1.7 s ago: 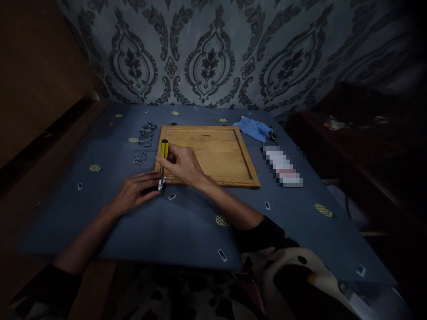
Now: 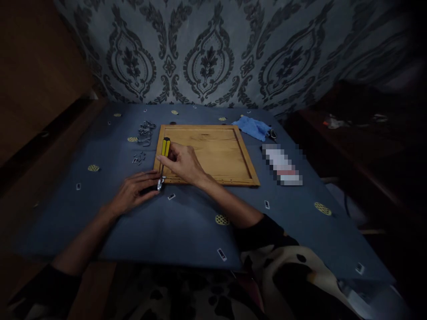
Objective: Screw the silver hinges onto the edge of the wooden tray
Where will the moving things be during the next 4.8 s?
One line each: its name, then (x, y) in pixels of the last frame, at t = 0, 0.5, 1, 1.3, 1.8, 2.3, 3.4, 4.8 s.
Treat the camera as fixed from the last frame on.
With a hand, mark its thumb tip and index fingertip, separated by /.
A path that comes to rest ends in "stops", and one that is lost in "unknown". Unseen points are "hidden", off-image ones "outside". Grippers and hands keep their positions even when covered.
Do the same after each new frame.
right hand: (155, 155)/(165, 160) (152, 159)/(161, 161) (156, 164)/(157, 166) (150, 162)/(161, 165) (153, 154)/(166, 161) (152, 158)/(165, 164) (153, 150)/(166, 157) (147, 161)/(160, 165)

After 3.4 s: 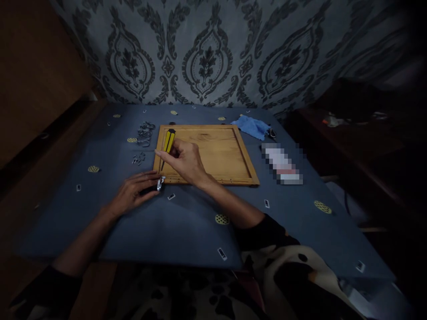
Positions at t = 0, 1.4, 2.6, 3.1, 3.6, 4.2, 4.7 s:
yellow and black screwdriver: (166, 151) (159, 162) (171, 155) (170, 157) (168, 160) (162, 163) (172, 151)
right hand: (152, 150)/(165, 158) (146, 162)/(159, 166) (159, 156)/(162, 157) (160, 158)/(165, 163) (159, 161)/(165, 167) (155, 166)/(158, 170) (160, 152)/(171, 160)

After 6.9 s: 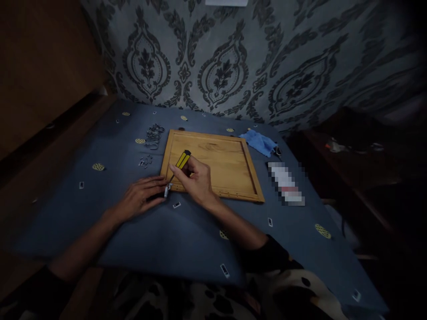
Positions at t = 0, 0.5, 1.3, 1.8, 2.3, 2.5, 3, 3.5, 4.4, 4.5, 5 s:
right hand: (170, 164)/(184, 173) (168, 165)/(180, 174) (165, 170)/(170, 171) (163, 169)/(169, 168) (162, 169)/(170, 168) (162, 169)/(169, 168) (164, 167)/(170, 169) (162, 167)/(179, 172) stops

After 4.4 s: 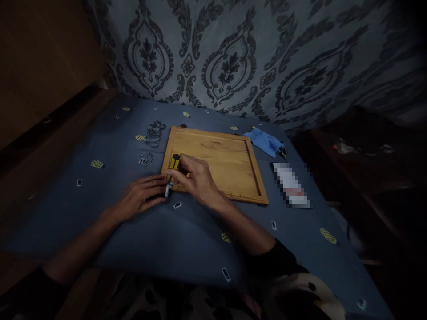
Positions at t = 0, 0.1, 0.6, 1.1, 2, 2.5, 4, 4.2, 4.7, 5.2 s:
yellow and black screwdriver: (173, 168) (173, 168) (173, 168) (174, 168) (175, 166) (172, 167) (174, 167) (175, 167) (182, 161) (176, 166)
right hand: (164, 165)/(184, 175) (164, 166)/(183, 175) (165, 166)/(183, 174) (165, 166)/(181, 175) (166, 166)/(173, 172) (162, 166)/(179, 173) (166, 168)/(175, 173) (165, 168)/(175, 173) (172, 159)/(180, 164) (168, 165)/(175, 170)

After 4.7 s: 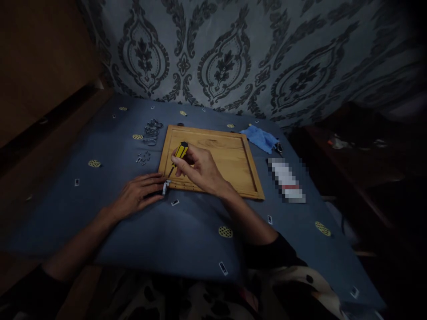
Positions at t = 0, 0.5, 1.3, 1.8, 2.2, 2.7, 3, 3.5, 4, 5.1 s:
yellow and black screwdriver: (178, 158) (173, 163) (171, 165) (170, 165) (169, 165) (170, 165) (179, 157) (187, 162) (186, 169) (169, 167)
right hand: (168, 156)/(176, 161) (164, 162)/(172, 167) (162, 166)/(172, 171) (161, 166)/(178, 171) (161, 165)/(177, 170) (162, 165)/(176, 173) (169, 154)/(173, 159) (189, 156)/(194, 155) (186, 165)/(191, 164) (165, 166)/(166, 165)

